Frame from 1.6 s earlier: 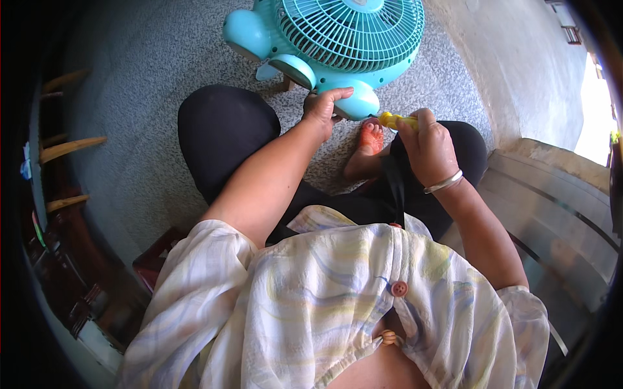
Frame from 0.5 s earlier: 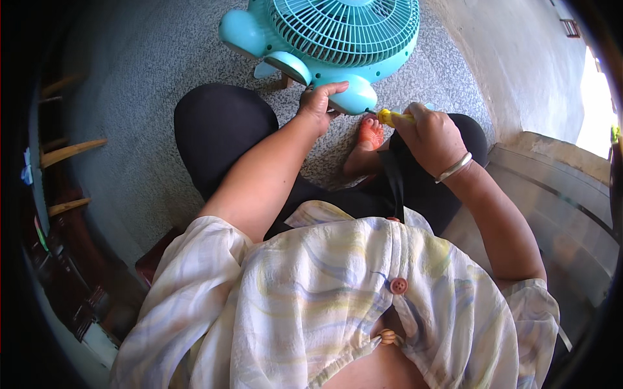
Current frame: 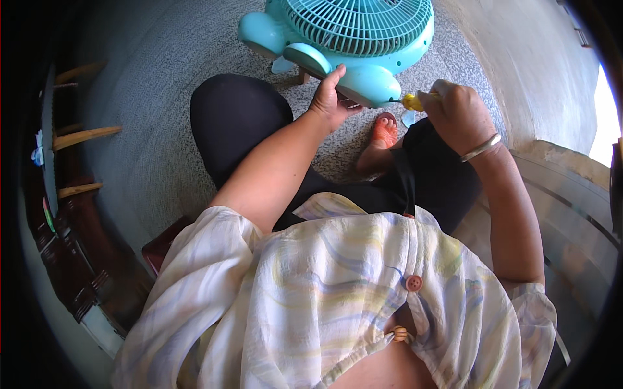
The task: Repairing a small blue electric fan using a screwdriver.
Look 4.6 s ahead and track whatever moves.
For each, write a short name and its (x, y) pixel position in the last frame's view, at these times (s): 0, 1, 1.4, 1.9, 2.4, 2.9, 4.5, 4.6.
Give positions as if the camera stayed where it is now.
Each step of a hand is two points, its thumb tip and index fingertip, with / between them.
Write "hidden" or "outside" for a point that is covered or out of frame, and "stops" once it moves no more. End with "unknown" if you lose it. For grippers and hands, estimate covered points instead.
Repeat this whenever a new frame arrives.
yellow-handled screwdriver: (414, 102) (431, 84) (430, 85) (419, 95) (427, 103) (419, 102) (401, 106) (402, 105)
left hand: (343, 67)/(358, 73) (358, 88)/(362, 84) (357, 91)/(362, 86) (357, 74)/(363, 73) (355, 78)/(351, 75) (353, 79)/(349, 75) (358, 79)/(352, 75) (358, 80)/(353, 75)
right hand: (424, 96)/(438, 103) (449, 65)/(458, 84) (447, 66)/(458, 86) (432, 88)/(442, 94) (443, 108)/(452, 103) (431, 110)/(439, 103) (403, 116)/(415, 113) (404, 114)/(417, 113)

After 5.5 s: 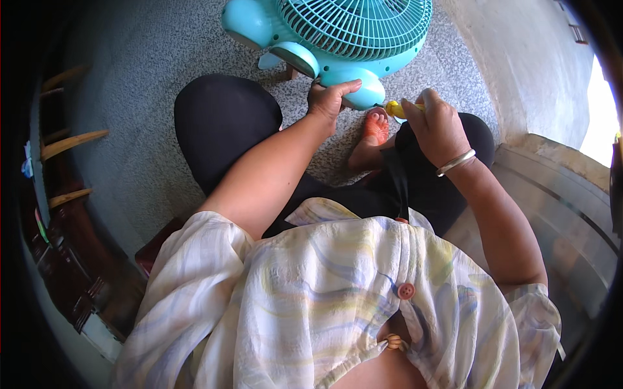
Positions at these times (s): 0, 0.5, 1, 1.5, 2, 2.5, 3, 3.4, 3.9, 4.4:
right hand: (403, 110)/(419, 106) (406, 120)/(419, 120) (401, 115)/(414, 124) (401, 110)/(410, 107) (406, 106)/(410, 100) (410, 118)/(413, 107) (394, 130)/(401, 111) (393, 120)/(403, 104) (403, 115)/(422, 109) (397, 115)/(416, 105)

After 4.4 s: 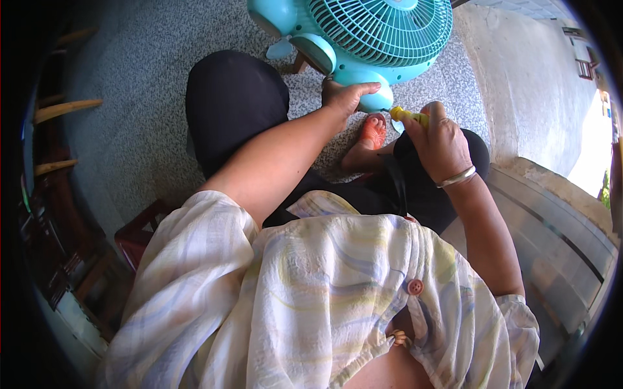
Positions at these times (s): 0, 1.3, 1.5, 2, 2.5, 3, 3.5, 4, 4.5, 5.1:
light blue electric fan: (368, 33) (370, 34) (367, 35) (370, 32) (373, 33) (365, 27) (369, 25) (373, 20) (369, 15) (369, 7)
yellow-handled screwdriver: (403, 115) (404, 117) (404, 118) (407, 117) (411, 127) (433, 141) (425, 122) (509, 127) (508, 152) (442, 172)
left hand: (380, 86)/(364, 77) (381, 85)/(364, 75) (381, 86)/(365, 77) (381, 88)/(365, 79) (381, 87)/(368, 79) (365, 74)/(359, 75) (360, 70)/(358, 77) (354, 73)/(349, 73) (354, 84)/(339, 73) (340, 77)/(328, 73)
right hand: (408, 122)/(426, 116) (407, 129)/(422, 118) (410, 131)/(421, 115) (412, 127)/(434, 128) (422, 143)/(431, 129) (443, 149)/(451, 141) (425, 124)/(434, 122) (522, 146)/(518, 140) (503, 160)/(504, 150) (430, 167)/(430, 172)

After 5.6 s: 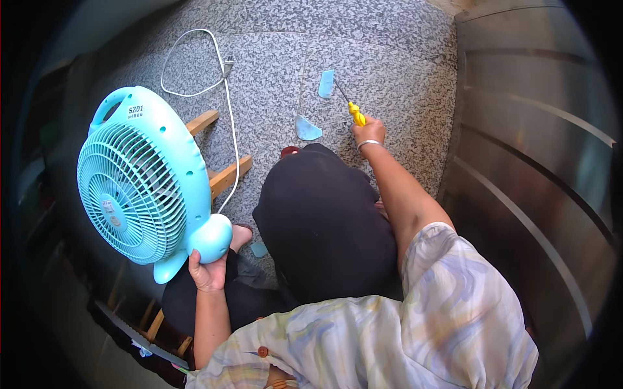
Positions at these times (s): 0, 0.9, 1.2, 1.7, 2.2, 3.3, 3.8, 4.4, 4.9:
light blue electric fan: (146, 185) (154, 190) (152, 192) (158, 192) (158, 191) (148, 188) (154, 182) (153, 186) (153, 191)
yellow-handled screwdriver: (354, 110) (358, 12) (192, 198) (220, 181) (221, 184) (353, 114) (368, 101) (178, 125) (192, 118)
left hand: (194, 250)/(200, 227) (204, 244)/(207, 221) (204, 238)/(204, 219) (211, 234)/(209, 218) (210, 235)/(208, 217) (197, 253)/(204, 226) (208, 248)/(213, 222) (207, 244)/(206, 218) (208, 240)/(210, 220)
right hand: (352, 126)/(357, 122) (332, 47)/(335, 47) (193, 215)/(203, 210) (217, 192)/(223, 196) (218, 193)/(223, 197) (351, 129)/(357, 126) (359, 116)/(364, 117) (188, 156)/(196, 147) (200, 147)/(206, 139)

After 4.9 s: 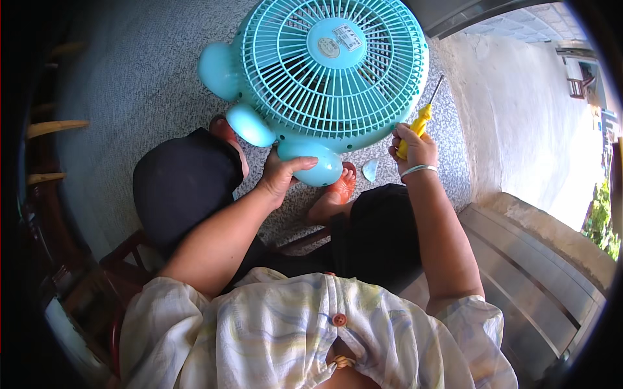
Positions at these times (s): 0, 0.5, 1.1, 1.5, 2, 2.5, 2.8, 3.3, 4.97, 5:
light blue electric fan: (326, 73) (327, 71) (311, 62) (315, 63) (312, 65) (315, 70) (323, 68) (324, 68) (306, 61) (308, 62)
yellow-handled screwdriver: (422, 119) (436, 121) (409, 194) (378, 191) (382, 191) (450, 114) (441, 77) (426, 78) (444, 196) (445, 196)
left hand: (314, 160)/(310, 145) (313, 158)/(310, 142) (284, 156)/(286, 143) (286, 156)/(284, 140) (293, 162)/(290, 144) (296, 165)/(292, 142) (304, 163)/(299, 140) (309, 163)/(307, 145) (284, 161)/(279, 143) (286, 161)/(281, 142)
right hand: (398, 126)/(399, 126) (415, 122)/(418, 123) (395, 194)/(396, 196) (372, 197)/(374, 197) (375, 198)/(377, 198) (433, 126)/(435, 123) (422, 94)/(425, 90) (414, 94)/(422, 87) (432, 199)/(436, 199) (433, 197)/(436, 197)

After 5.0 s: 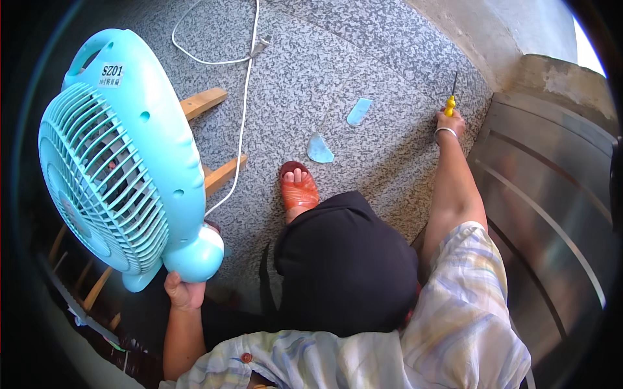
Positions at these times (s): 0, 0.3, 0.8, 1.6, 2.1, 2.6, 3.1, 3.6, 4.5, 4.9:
light blue electric fan: (126, 165) (126, 163) (129, 167) (134, 171) (137, 162) (127, 167) (119, 171) (136, 164) stops
yellow-handled screwdriver: (452, 102) (439, 96) (194, 35) (179, 36) (378, 80) (377, 159) (340, 158) (361, 118) outside (182, 25)
left hand: (174, 274)/(180, 235) (177, 274)/(182, 236) (183, 268)/(185, 227) (188, 265)/(191, 227) (186, 268)/(185, 226) (179, 274)/(184, 236) (174, 277)/(179, 240) (190, 270)/(191, 231) (194, 263)/(197, 226) (197, 259)/(199, 224)
right hand: (437, 112)/(442, 109) (431, 106)/(435, 107) (195, 98)/(198, 89) (180, 85)/(189, 76) (351, 99)/(360, 100) (366, 166)/(370, 165) (337, 164)/(344, 161) (348, 130)/(352, 130) (138, 25)/(149, 15) (167, 65)/(184, 60)

